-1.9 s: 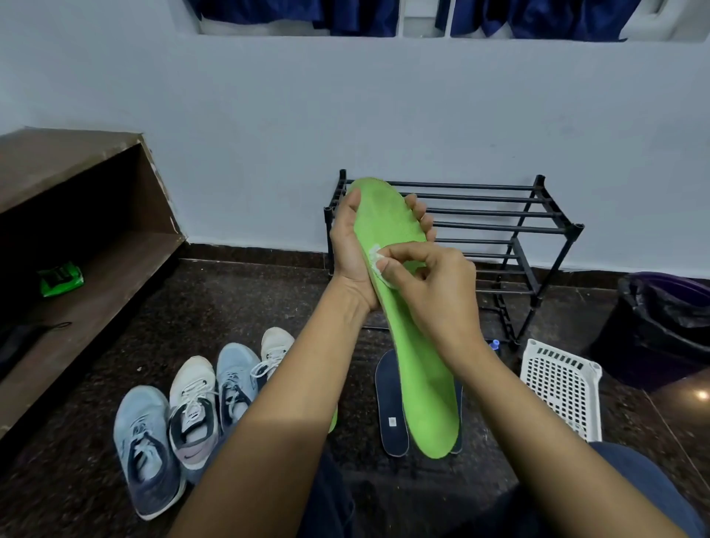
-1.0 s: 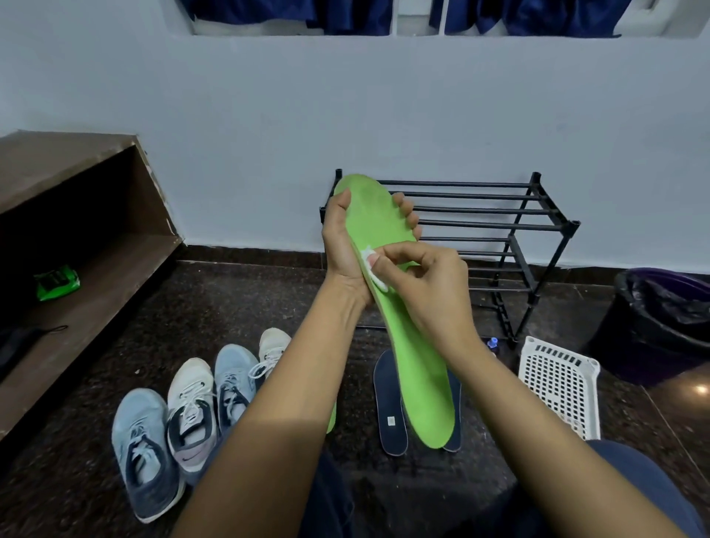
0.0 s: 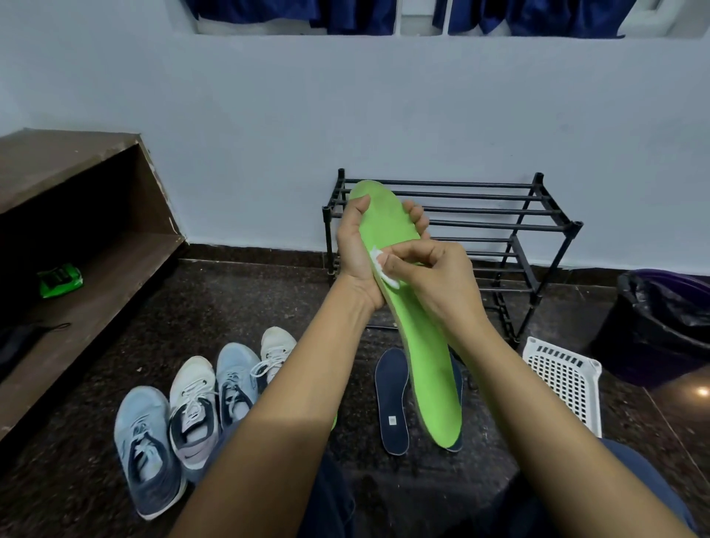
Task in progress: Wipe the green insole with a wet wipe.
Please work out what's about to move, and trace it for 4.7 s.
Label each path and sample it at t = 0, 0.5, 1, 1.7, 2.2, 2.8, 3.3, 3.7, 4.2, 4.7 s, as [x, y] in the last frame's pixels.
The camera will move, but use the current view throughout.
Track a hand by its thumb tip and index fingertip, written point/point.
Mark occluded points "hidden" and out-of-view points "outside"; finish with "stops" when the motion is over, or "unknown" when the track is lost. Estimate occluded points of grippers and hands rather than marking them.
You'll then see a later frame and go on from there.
green insole: [409, 315] [403, 316] [407, 321] [379, 292] [400, 310] [412, 312] [425, 324] [415, 333] [424, 343] [423, 338]
white wet wipe: [380, 266] [371, 283] [374, 260] [365, 309] [383, 269] [394, 260] [394, 251] [381, 264] [392, 242] [388, 255]
left hand: [380, 196]/[416, 210] [368, 200]/[399, 211] [381, 199]/[417, 215] [357, 190]/[400, 199] [371, 194]/[407, 207] [373, 200]/[408, 215] [395, 197]/[426, 218] [373, 188]/[401, 210] [378, 201]/[412, 217] [375, 203]/[410, 216]
right hand: [377, 256]/[378, 254] [362, 277]/[364, 273] [372, 255]/[372, 251] [360, 299]/[359, 296] [382, 266]/[378, 262] [398, 258]/[394, 253] [399, 244]/[396, 241] [381, 255]/[380, 255] [398, 236]/[398, 234] [389, 245]/[390, 251]

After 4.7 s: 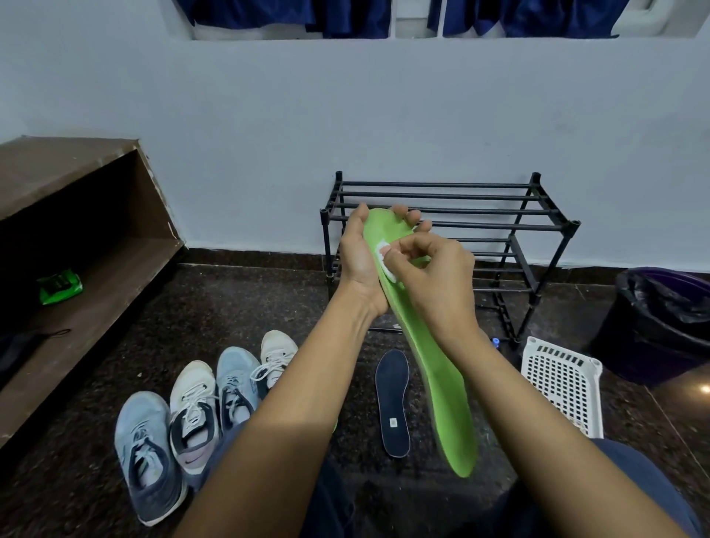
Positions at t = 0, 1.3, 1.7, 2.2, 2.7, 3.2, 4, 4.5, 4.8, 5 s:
green insole: [420, 339] [417, 343] [433, 358] [436, 372] [415, 349] [430, 366] [423, 365] [414, 352] [425, 367] [433, 373]
white wet wipe: [384, 257] [376, 263] [381, 232] [381, 244] [370, 277] [376, 232] [386, 254] [373, 273] [383, 232] [386, 233]
left hand: [370, 205]/[406, 218] [367, 207]/[397, 217] [376, 215]/[407, 224] [375, 224]/[408, 233] [354, 214]/[383, 221] [364, 214]/[413, 239] [371, 209]/[415, 241] [354, 199]/[389, 226] [367, 200]/[418, 236] [371, 208]/[425, 235]
right hand: [385, 247]/[387, 253] [379, 252]/[376, 253] [388, 228]/[388, 227] [386, 241]/[386, 239] [366, 265]/[368, 269] [382, 224]/[388, 236] [389, 240]/[391, 235] [371, 261]/[370, 259] [384, 227]/[382, 232] [391, 221]/[395, 228]

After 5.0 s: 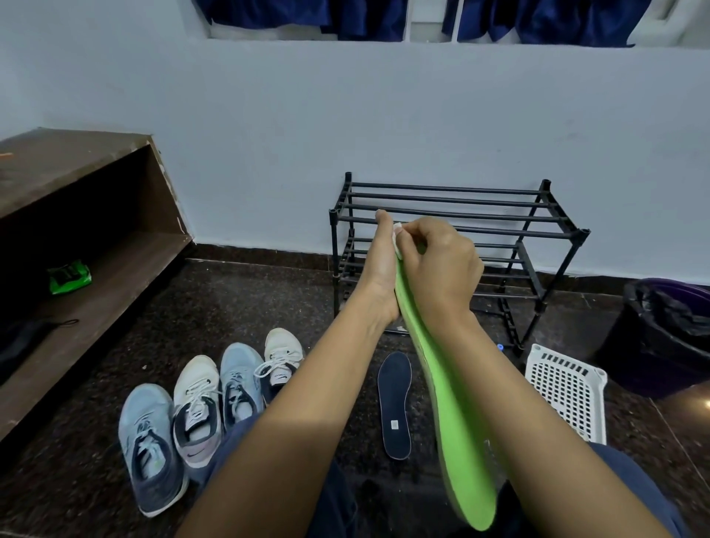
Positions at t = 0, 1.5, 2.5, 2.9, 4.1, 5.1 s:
green insole: [439, 376] [411, 343] [411, 326] [403, 323] [365, 379] [361, 385]
white wet wipe: [397, 235] [376, 312] [391, 261] [380, 259] [375, 363] [485, 332]
left hand: [383, 209]/[436, 238] [336, 213]/[367, 224] [340, 202]/[368, 214] [330, 211]/[355, 220] [330, 328]/[336, 331] [447, 316]/[454, 318]
right hand: [403, 223]/[406, 230] [374, 305]/[372, 304] [396, 246]/[401, 250] [384, 249]/[390, 255] [375, 363]/[380, 367] [483, 331]/[487, 333]

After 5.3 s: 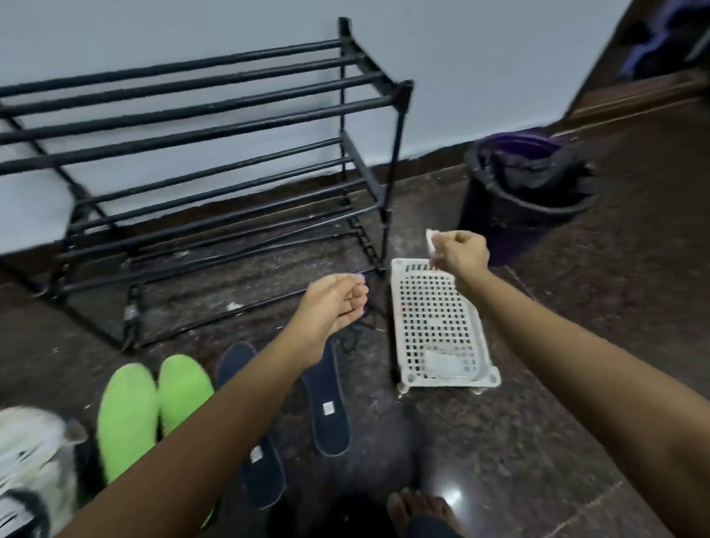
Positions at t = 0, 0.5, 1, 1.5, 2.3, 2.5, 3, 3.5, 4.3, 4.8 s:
green insole: [128, 427] [128, 427] [128, 427] [128, 427] [128, 427] [128, 427] [133, 455] [89, 418] outside outside
white wet wipe: [432, 242] [539, 194] hidden hidden hidden hidden hidden hidden hidden hidden
white wet wipe: [447, 364] [447, 364] [447, 364] [427, 358] [270, 374] [182, 449] [128, 522] [98, 478] hidden hidden
left hand: [356, 279]/[366, 282] [434, 298]/[443, 300] [404, 310]/[415, 313] [358, 346]/[367, 349] [139, 378]/[145, 377] [79, 406]/[79, 407] [36, 433]/[43, 431] outside unknown
right hand: [434, 240]/[433, 243] [563, 186]/[554, 183] [467, 287]/[465, 286] [439, 356]/[438, 355] [256, 375]/[251, 373] [165, 455]/[180, 448] [121, 513]/[148, 511] [90, 476]/[102, 482] unknown

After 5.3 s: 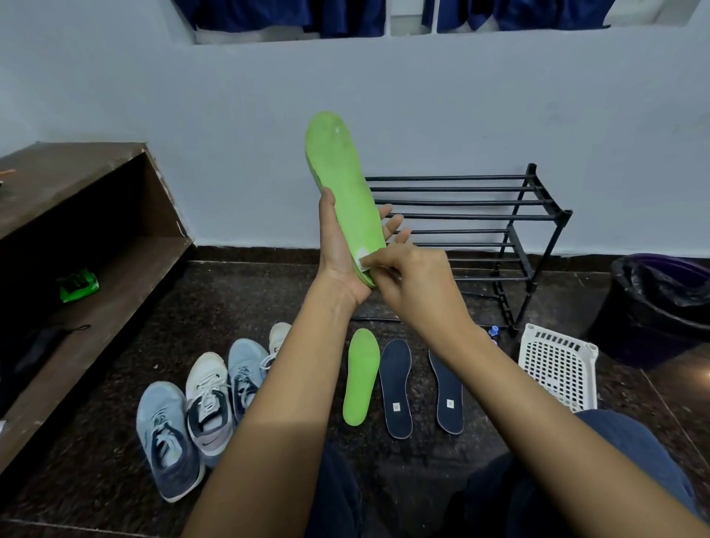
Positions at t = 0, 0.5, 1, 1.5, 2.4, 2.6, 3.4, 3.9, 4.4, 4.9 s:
green insole: [347, 200] [350, 212] [348, 205] [352, 197] [322, 200] [349, 203] [353, 199] [353, 201] [326, 199] [324, 197]
white wet wipe: [363, 260] [354, 272] [356, 269] [361, 267] [352, 287] [363, 261] [355, 263] [362, 254] [351, 285] [361, 274]
left hand: [334, 186]/[397, 213] [335, 205]/[400, 231] [335, 199]/[397, 227] [327, 196]/[397, 225] [299, 198]/[370, 217] [327, 200]/[393, 232] [323, 194]/[392, 222] [330, 196]/[394, 225] [318, 191]/[370, 213] [329, 195]/[371, 213]
right hand: [374, 269]/[360, 261] [366, 281]/[355, 273] [366, 276]/[356, 268] [369, 274]/[359, 268] [355, 286]/[350, 279] [372, 265]/[364, 257] [363, 269]/[354, 261] [372, 264]/[362, 254] [361, 283]/[350, 278] [370, 274]/[361, 270]

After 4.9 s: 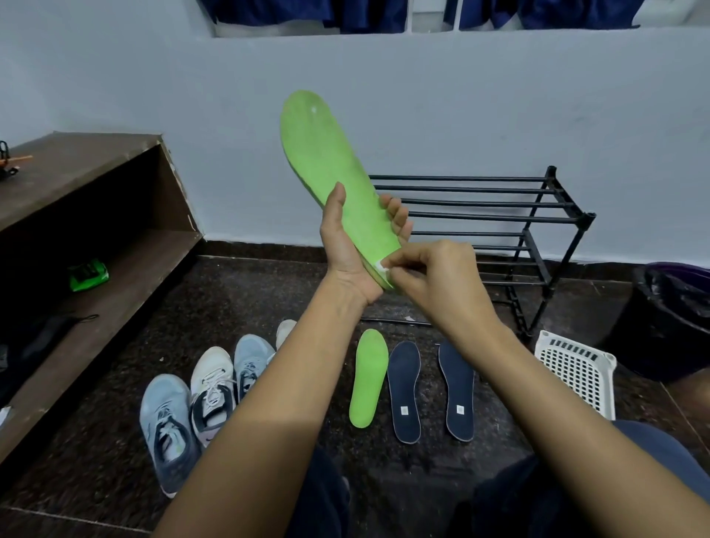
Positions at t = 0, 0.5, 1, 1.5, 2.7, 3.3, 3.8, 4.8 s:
green insole: [344, 186] [344, 179] [367, 187] [372, 190] [371, 192] [349, 178] [343, 182] [343, 176]
white wet wipe: [382, 266] [386, 268] [395, 253] [399, 237] [378, 269] [375, 257] [378, 260] [381, 240]
left hand: [351, 183]/[394, 203] [357, 185]/[399, 199] [379, 191]/[417, 213] [383, 193]/[424, 222] [374, 184]/[420, 208] [360, 178]/[403, 193] [356, 181]/[397, 200] [360, 183]/[399, 202]
right hand: [391, 266]/[381, 262] [389, 264]/[387, 262] [400, 252]/[400, 250] [405, 238]/[403, 237] [382, 272]/[376, 265] [381, 257]/[374, 251] [383, 255]/[375, 249] [386, 244]/[381, 239]

